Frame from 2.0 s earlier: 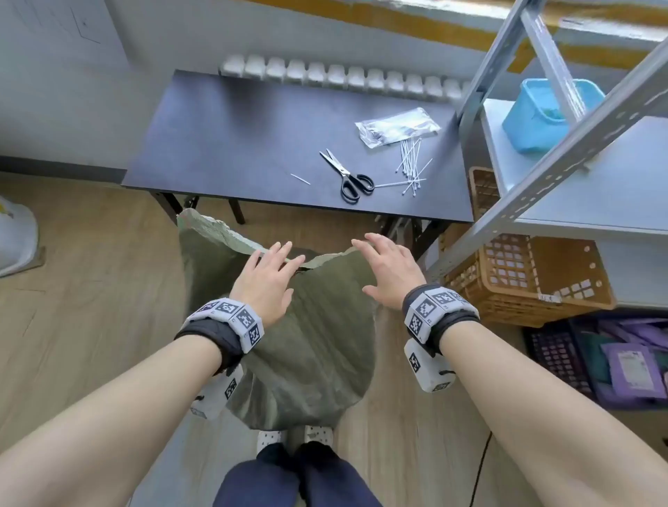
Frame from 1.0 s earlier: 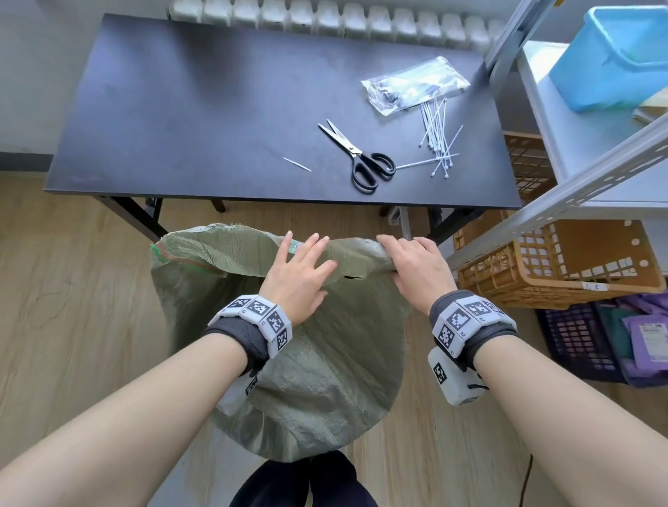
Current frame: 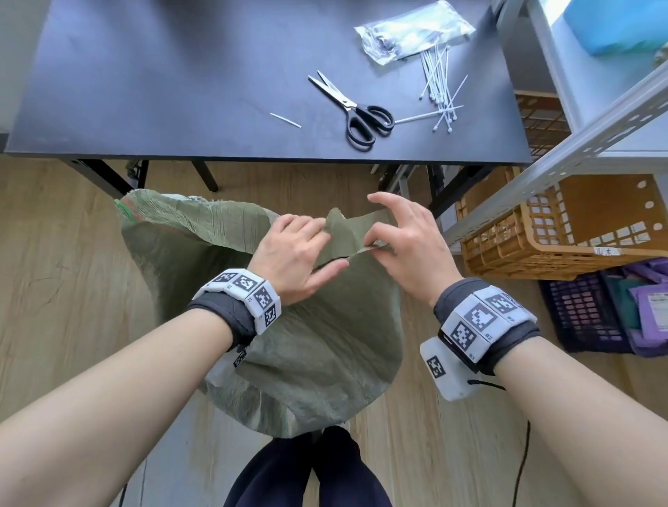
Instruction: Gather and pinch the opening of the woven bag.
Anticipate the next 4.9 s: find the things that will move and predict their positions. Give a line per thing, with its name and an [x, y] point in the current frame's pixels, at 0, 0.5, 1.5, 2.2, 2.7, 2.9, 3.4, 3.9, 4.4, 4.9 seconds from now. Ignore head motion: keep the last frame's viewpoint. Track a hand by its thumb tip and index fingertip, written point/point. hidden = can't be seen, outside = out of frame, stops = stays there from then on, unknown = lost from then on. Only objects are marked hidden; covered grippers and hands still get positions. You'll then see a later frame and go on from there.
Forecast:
green woven bag: [287, 314] [292, 316] [289, 314] [281, 311] [282, 309] [287, 310] [299, 316] [299, 320] [293, 326] [297, 326]
left hand: [346, 260]/[324, 243] [328, 275]/[328, 275] [305, 287]/[294, 273] [278, 309]/[276, 305] [285, 307]/[287, 301] [309, 318]/[293, 314] [284, 298]/[282, 307] [284, 317]/[269, 317] [212, 352]/[225, 366] [148, 396]/[147, 397]
right hand: [373, 247]/[374, 248] [379, 259]/[382, 227] [340, 273]/[347, 279] [365, 260]/[351, 260] [344, 277]/[330, 268] [342, 270]/[332, 275] [364, 280]/[349, 282] [319, 307]/[325, 314] [331, 293]/[330, 292] [338, 294]/[324, 294]

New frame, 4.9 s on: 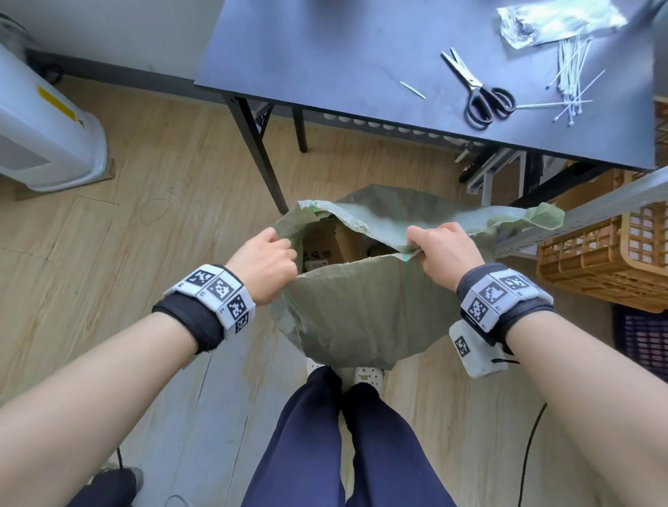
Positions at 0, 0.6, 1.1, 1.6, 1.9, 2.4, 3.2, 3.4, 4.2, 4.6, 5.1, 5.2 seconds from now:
green woven bag: [371, 277] [366, 273] [357, 271] [353, 277] [352, 279] [348, 280] [345, 281] [347, 279] [345, 274] [358, 271] [365, 265] [365, 265]
left hand: [271, 286]/[272, 285] [279, 311]/[255, 291] [292, 247]/[271, 272] [255, 264]/[266, 264] [287, 318]/[266, 284] [284, 275]/[255, 279] [283, 271]/[278, 268] [276, 272]/[276, 246] [272, 300]/[293, 249] [284, 235]/[299, 239] [349, 272]/[348, 240] [335, 260]/[342, 243]
right hand: [429, 248]/[415, 246] [412, 251]/[407, 249] [391, 244]/[376, 239] [386, 241]/[362, 233] [354, 278]/[343, 244] [381, 253]/[365, 251] [335, 265]/[345, 211] [307, 295]/[321, 205] [357, 256]/[319, 258] [352, 261]/[332, 265] [355, 259]/[351, 242] [356, 258]/[357, 235]

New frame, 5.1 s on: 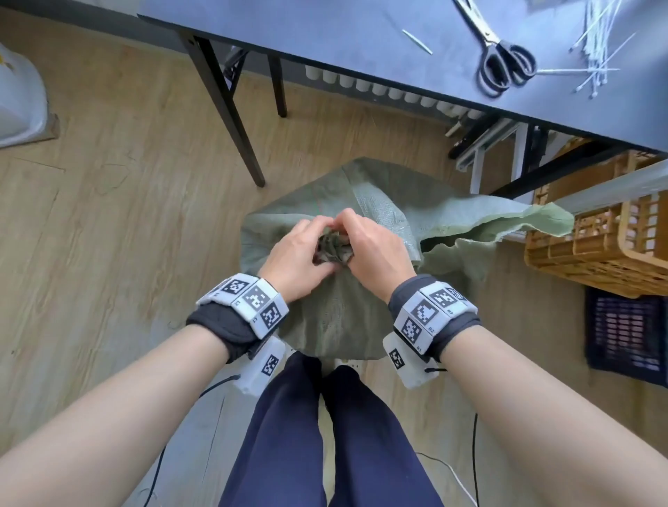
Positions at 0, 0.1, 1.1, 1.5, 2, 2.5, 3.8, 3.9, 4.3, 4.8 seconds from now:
green woven bag: [355, 256] [356, 257] [367, 258] [373, 257] [370, 259] [363, 252] [370, 242] [365, 240] [359, 239] [343, 241]
left hand: [337, 264]/[336, 226] [320, 250]/[329, 230] [346, 239]/[377, 221] [344, 238]/[364, 230] [353, 244]/[371, 240] [409, 273]/[381, 236] [371, 203]/[381, 207] [369, 204]/[380, 208] [368, 208]/[376, 206] [345, 224]/[358, 200]
right hand: [344, 249]/[340, 229] [345, 248]/[346, 220] [389, 255]/[370, 235] [418, 285]/[417, 236] [423, 242]/[408, 244] [397, 230]/[382, 228] [409, 206]/[399, 204] [405, 208]/[397, 197] [349, 243]/[379, 191] [354, 225]/[360, 203]

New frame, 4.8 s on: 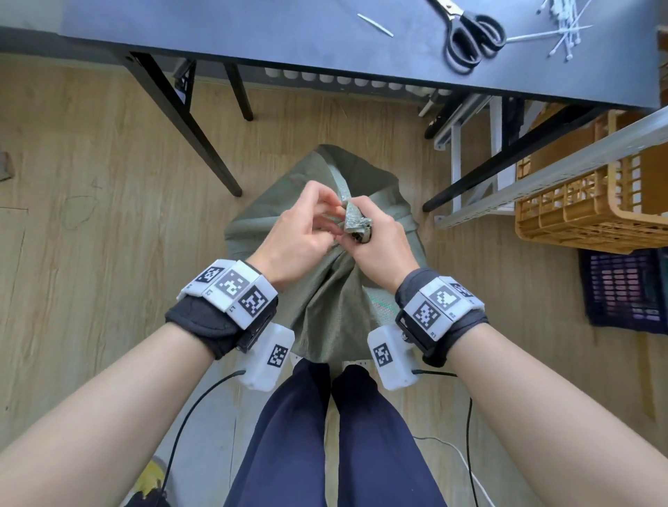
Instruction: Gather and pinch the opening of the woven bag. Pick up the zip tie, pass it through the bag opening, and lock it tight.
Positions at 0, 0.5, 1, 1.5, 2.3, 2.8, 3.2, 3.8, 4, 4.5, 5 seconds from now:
green woven bag: [329, 253] [328, 241] [349, 210] [349, 201] [338, 189] [357, 195] [373, 192] [373, 198] [373, 196] [362, 197] [348, 205]
white zip tie: [548, 33] [548, 33] [548, 33] [548, 33] [548, 33] [548, 33] [537, 33] [535, 34] [534, 38] [564, 5] [387, 180]
left hand: [328, 237]/[338, 207] [369, 249]/[362, 180] [372, 203]/[375, 186] [367, 199]/[370, 171] [358, 165]/[365, 171] [372, 178]/[358, 183] [376, 173]/[371, 174] [367, 176]/[368, 176] [372, 169]/[374, 169] [375, 182]/[346, 171] [353, 179]/[347, 178]
right hand: [338, 234]/[341, 209] [356, 209]/[357, 206] [371, 180]/[377, 175] [365, 234]/[364, 147] [335, 209]/[330, 184] [437, 107]/[435, 86] [568, 32]/[554, 27] [580, 16]/[548, 25] [570, 28]/[552, 24] [590, 4]/[588, 0] [390, 178]/[388, 184]

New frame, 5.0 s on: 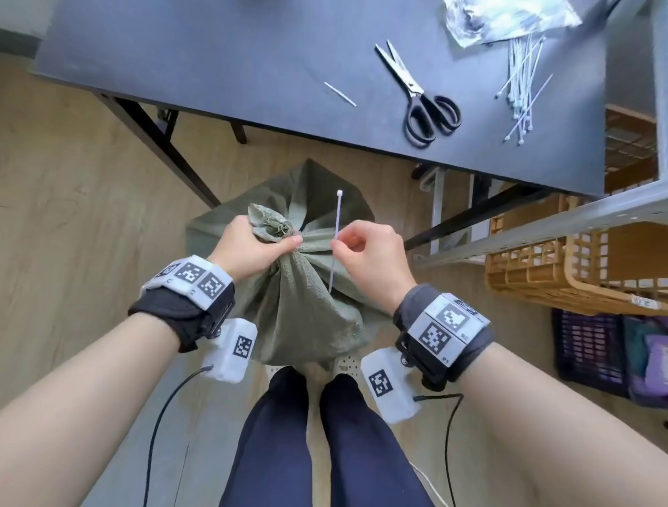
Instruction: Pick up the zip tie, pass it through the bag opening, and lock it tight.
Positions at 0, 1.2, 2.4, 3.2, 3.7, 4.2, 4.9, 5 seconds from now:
green woven bag: [294, 261] [265, 256] [280, 249] [284, 253] [280, 250] [278, 252] [273, 253] [273, 255]
white zip tie: [335, 241] [291, 264] [282, 261] [287, 258] [287, 245] [274, 236] [263, 246] [265, 248]
left hand: [301, 238]/[297, 235] [273, 280]/[282, 253] [267, 258]/[258, 260] [267, 247]/[258, 257] [269, 240]/[267, 247] [265, 235]/[269, 236] [264, 239]/[269, 239] [265, 242]/[268, 242]
right hand: [335, 242]/[333, 247] [278, 240]/[279, 246] [289, 250]/[312, 260] [304, 230]/[324, 231] [306, 214]/[315, 221] [286, 235]/[292, 239] [272, 265]/[272, 256] [274, 271]/[278, 266]

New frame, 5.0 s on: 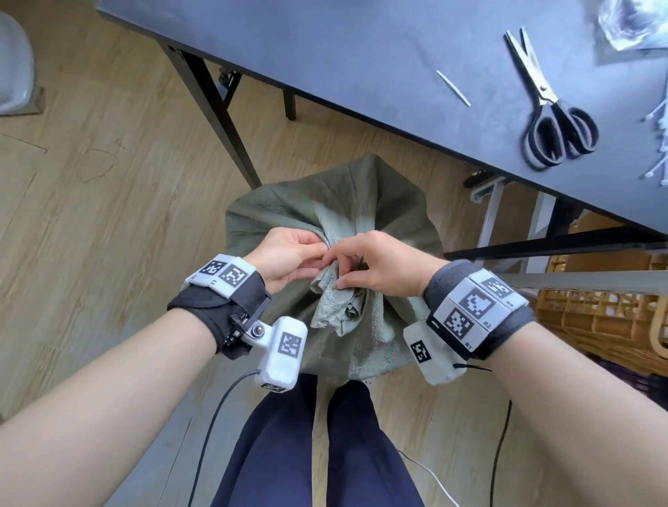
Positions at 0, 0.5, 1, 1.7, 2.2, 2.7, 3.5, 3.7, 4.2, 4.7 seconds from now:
green woven bag: [336, 267] [338, 266] [341, 264] [346, 264] [345, 262] [345, 263] [350, 266] stops
white zip tie: [327, 256] [322, 258] [362, 250] [364, 251] [362, 250] [364, 255] stops
left hand: [326, 248]/[331, 250] [309, 236]/[309, 246] [362, 245]/[365, 244] [356, 252]/[362, 248] [359, 253]/[361, 251] [367, 256]/[363, 254] [365, 259]/[365, 254] [361, 264]/[364, 260] [365, 264]/[358, 259] [358, 255]/[360, 247]
right hand: [335, 286]/[343, 283] [348, 274]/[364, 274] [349, 277]/[359, 278] [368, 248]/[366, 252] [366, 248]/[364, 247] [367, 256]/[363, 250] [372, 261]/[366, 254] [370, 264]/[367, 256] [371, 265]/[370, 257] [376, 260]/[371, 258]

